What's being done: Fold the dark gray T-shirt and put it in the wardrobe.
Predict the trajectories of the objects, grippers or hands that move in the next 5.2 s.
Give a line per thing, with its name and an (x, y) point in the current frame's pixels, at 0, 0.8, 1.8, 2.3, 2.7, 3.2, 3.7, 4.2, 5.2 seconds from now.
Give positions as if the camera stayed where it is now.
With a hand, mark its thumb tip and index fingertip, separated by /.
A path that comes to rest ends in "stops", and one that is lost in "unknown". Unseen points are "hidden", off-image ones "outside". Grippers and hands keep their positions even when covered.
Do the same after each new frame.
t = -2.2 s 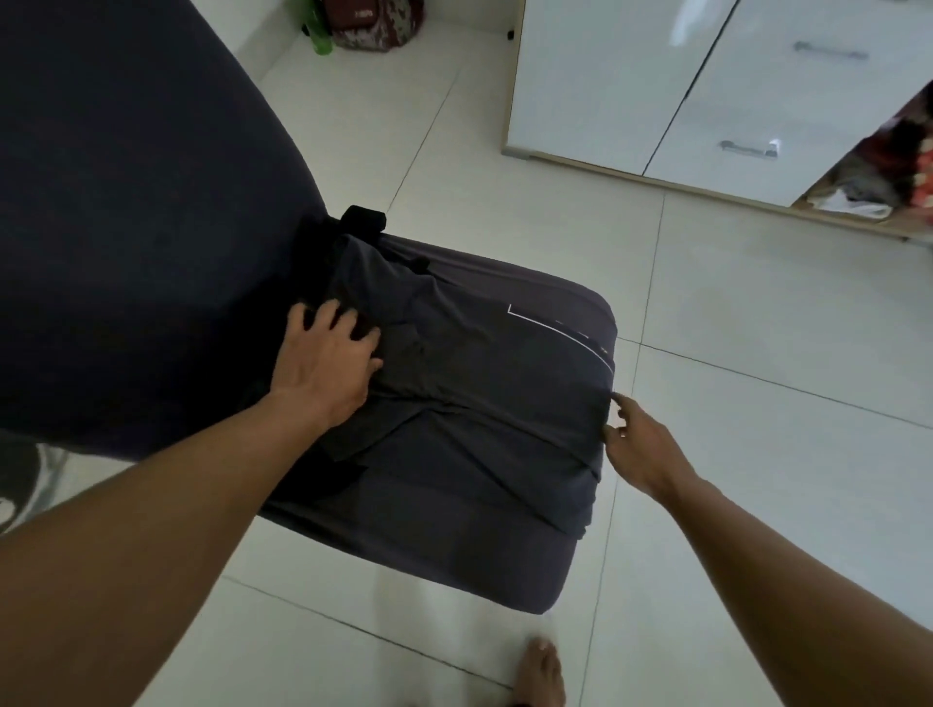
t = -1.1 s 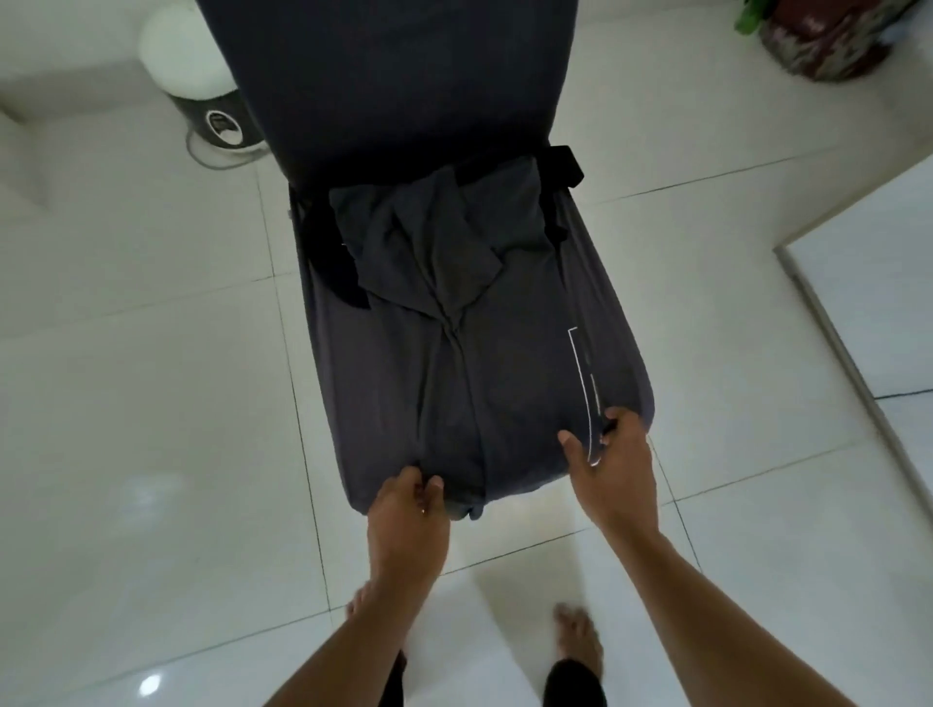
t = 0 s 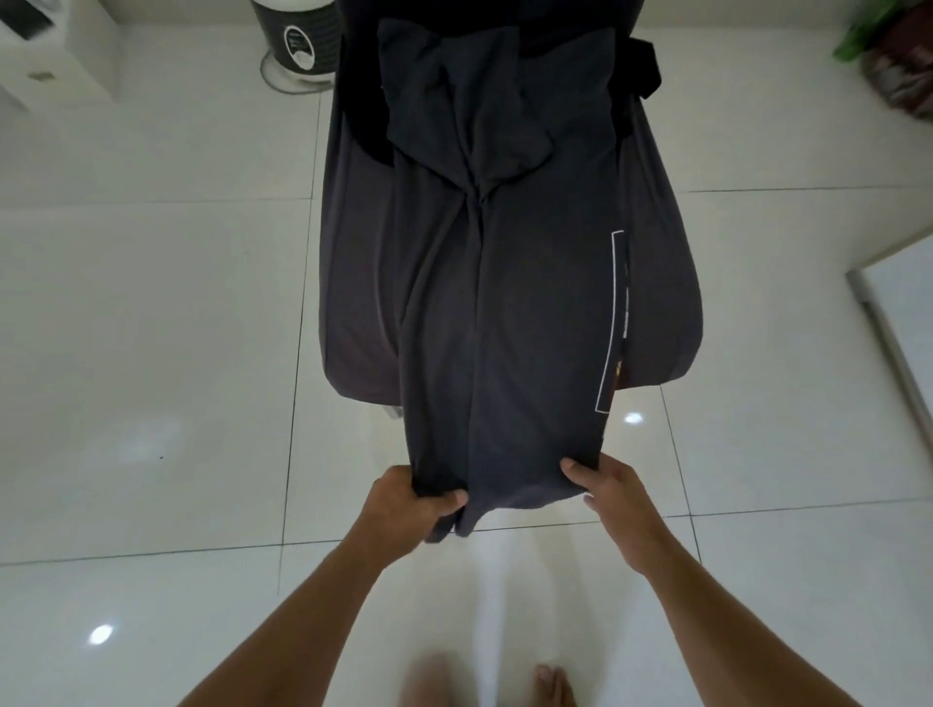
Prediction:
dark gray T-shirt with sunset print: (503, 277) (521, 369) (525, 192) (510, 185) (510, 163) (509, 175) (519, 177) (531, 141) (525, 165)
left hand: (465, 495)/(443, 495) (424, 624)/(440, 620) (421, 75)/(431, 77) (424, 57)/(420, 60) (417, 31)/(405, 29) (416, 90)/(389, 75) (529, 77)/(521, 65) outside/(574, 49) (538, 12)/(526, 36)
right hand: (561, 458)/(556, 452) (596, 587)/(624, 528) (628, 88)/(609, 87) (576, 78)/(569, 72) (581, 41)/(585, 37) (577, 69)/(607, 65) (564, 66)/(587, 61) (580, 61)/(562, 23) (602, 91)/(557, 68)

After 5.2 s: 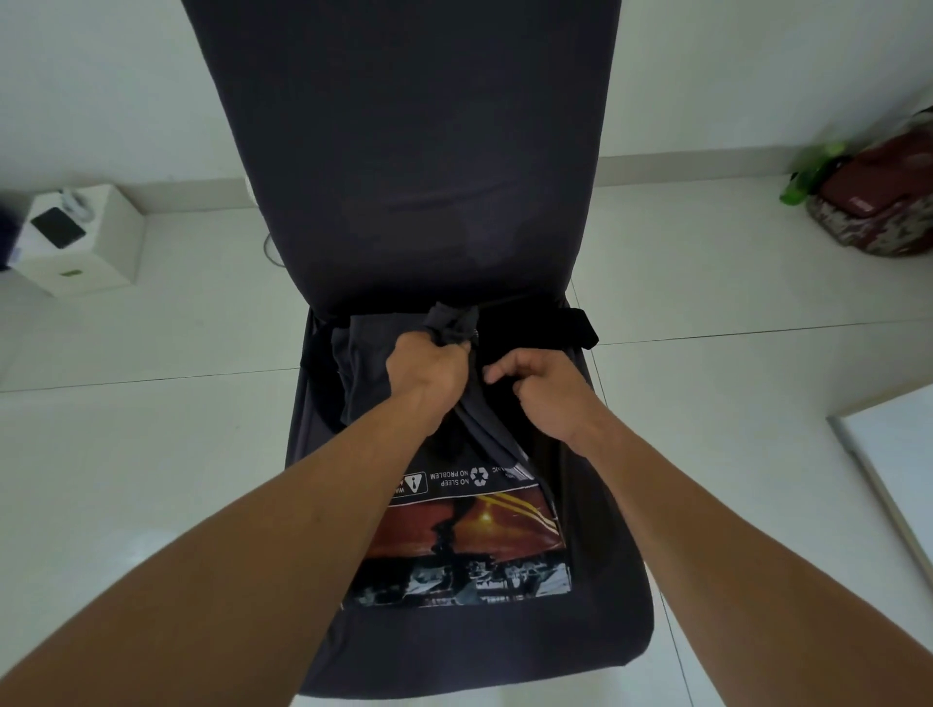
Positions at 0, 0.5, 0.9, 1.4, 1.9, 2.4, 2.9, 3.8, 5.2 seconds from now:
dark gray T-shirt with sunset print: (461, 466) (424, 446) (389, 348) outside hidden hidden hidden hidden hidden
left hand: (465, 336)/(458, 348) (403, 299)/(430, 324) (312, 188)/(363, 187) outside unknown
right hand: (528, 395)/(484, 385) (465, 370)/(461, 301) (479, 277)/(449, 252) unknown

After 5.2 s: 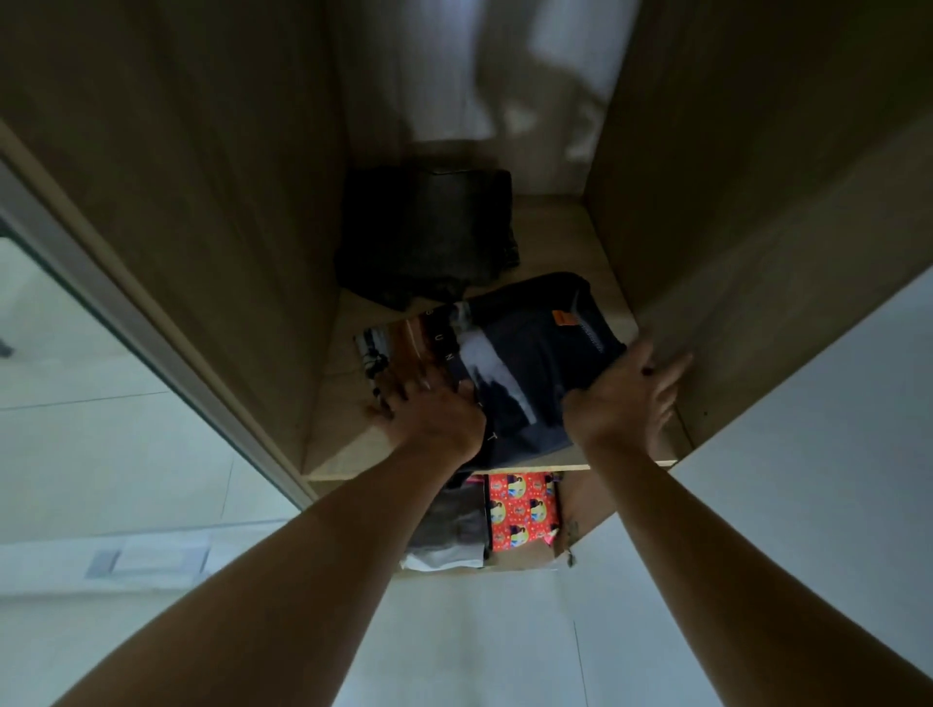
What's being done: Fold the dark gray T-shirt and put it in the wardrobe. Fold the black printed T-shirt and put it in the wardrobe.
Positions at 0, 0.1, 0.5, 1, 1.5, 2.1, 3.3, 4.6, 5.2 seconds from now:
dark gray T-shirt with sunset print: (503, 367) (500, 372) (484, 368) (487, 370) hidden hidden hidden hidden hidden
left hand: (462, 381)/(419, 352) (460, 380)/(416, 345) (432, 368)/(410, 319) (433, 359)/(419, 315) unknown
right hand: (569, 397)/(648, 330) (552, 398)/(581, 334) (534, 399)/(544, 360) (566, 372)/(575, 317) unknown

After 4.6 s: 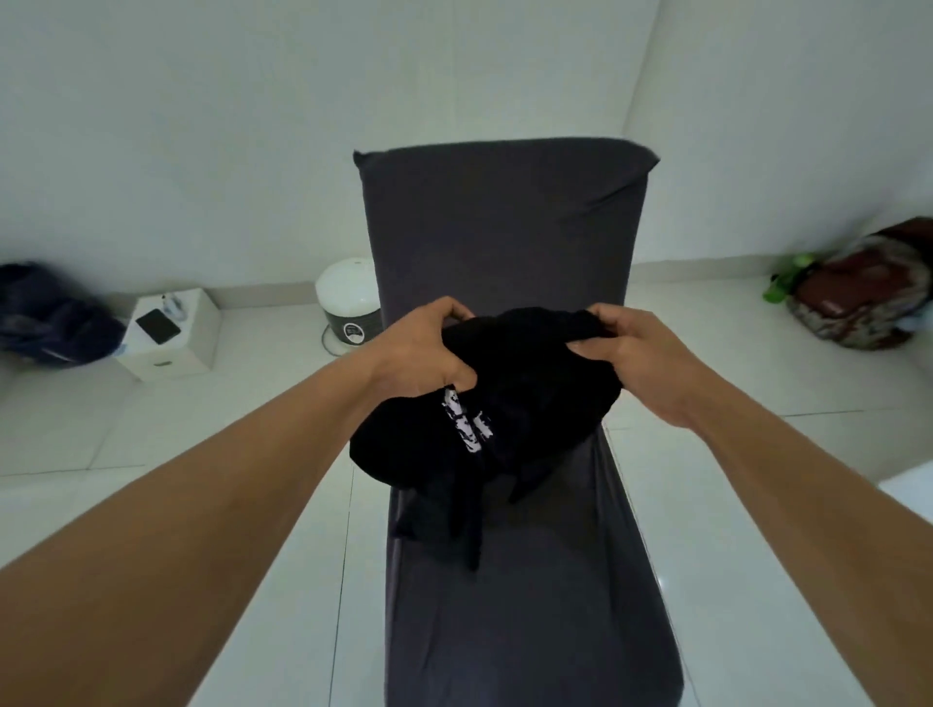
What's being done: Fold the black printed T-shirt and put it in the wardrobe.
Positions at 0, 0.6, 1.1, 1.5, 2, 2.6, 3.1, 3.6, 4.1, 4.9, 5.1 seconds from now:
black T-shirt with cat print: (488, 408) (526, 292) (620, 358) outside hidden hidden hidden outside hidden (530, 620) (520, 594)
left hand: (462, 391)/(474, 342) (526, 85)/(523, 123) outside/(560, 112) outside unknown
right hand: (569, 353)/(566, 350) (724, 146)/(699, 210) outside/(676, 3) outside unknown

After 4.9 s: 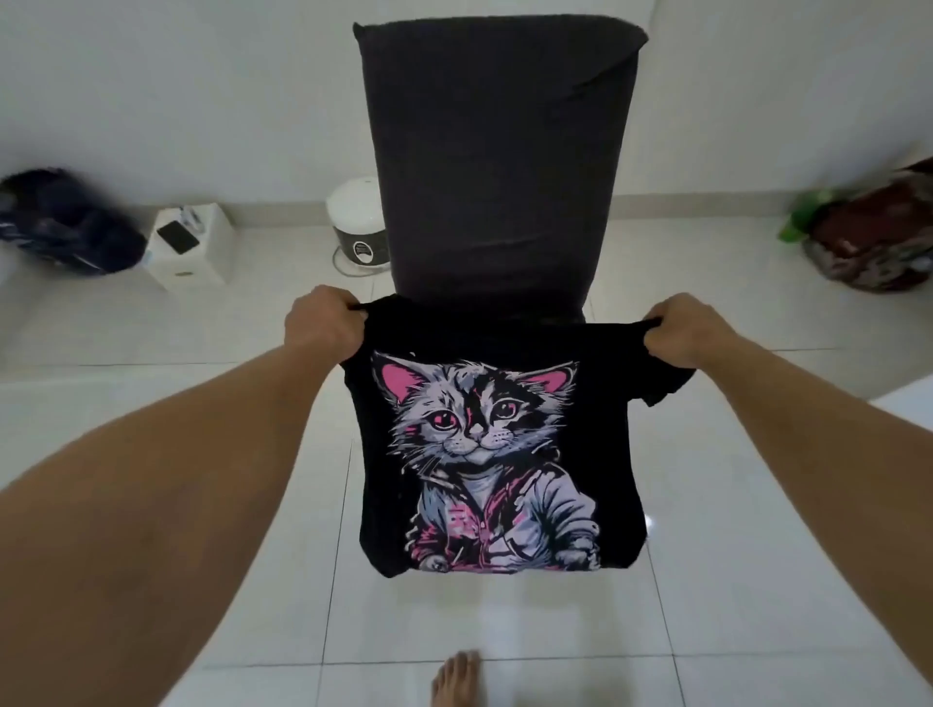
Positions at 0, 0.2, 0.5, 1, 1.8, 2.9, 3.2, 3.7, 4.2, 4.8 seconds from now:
black T-shirt with cat print: (493, 445) (491, 439) (490, 445) (492, 454) (485, 453) (466, 434) (462, 433) (458, 437) (444, 428) (457, 426)
left hand: (362, 313)/(364, 317) (390, 306)/(395, 308) (405, 312)/(408, 321) (464, 395)/(447, 382) (419, 362)/(433, 348) (369, 400)/(385, 393) (350, 376)/(361, 382) (366, 350)/(369, 350) (366, 329)/(390, 335) (461, 322)/(457, 333)
right hand: (658, 335)/(645, 340) (645, 339)/(641, 341) (620, 319)/(613, 309) (576, 402)/(600, 400) (562, 425)/(575, 415) (377, 536)/(431, 538) (363, 580)/(408, 563) (365, 622)/(390, 605) (399, 635)/(392, 628) (408, 648)/(392, 645)

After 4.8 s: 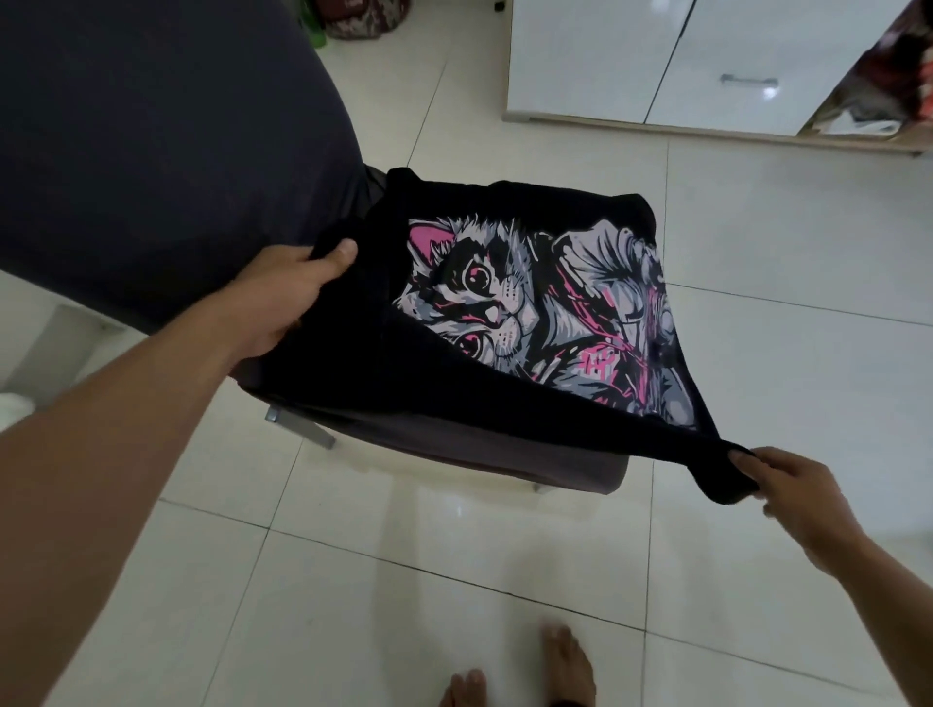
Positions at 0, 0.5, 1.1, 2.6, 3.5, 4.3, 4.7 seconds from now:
black T-shirt with cat print: (503, 321) (489, 315) (493, 311) (501, 301) (510, 306) (502, 302) (508, 292)
left hand: (361, 241)/(366, 268) (375, 221)/(370, 220) (368, 267)/(383, 243) (402, 167)/(407, 182) (421, 239)/(428, 233) (397, 312)/(356, 300) (400, 333)/(373, 337)
right hand: (735, 461)/(733, 480) (715, 396)/(759, 431) (703, 401)/(742, 434) (714, 368)/(723, 388) (712, 400)/(702, 402) (658, 353)/(667, 356) (671, 285)/(671, 271)

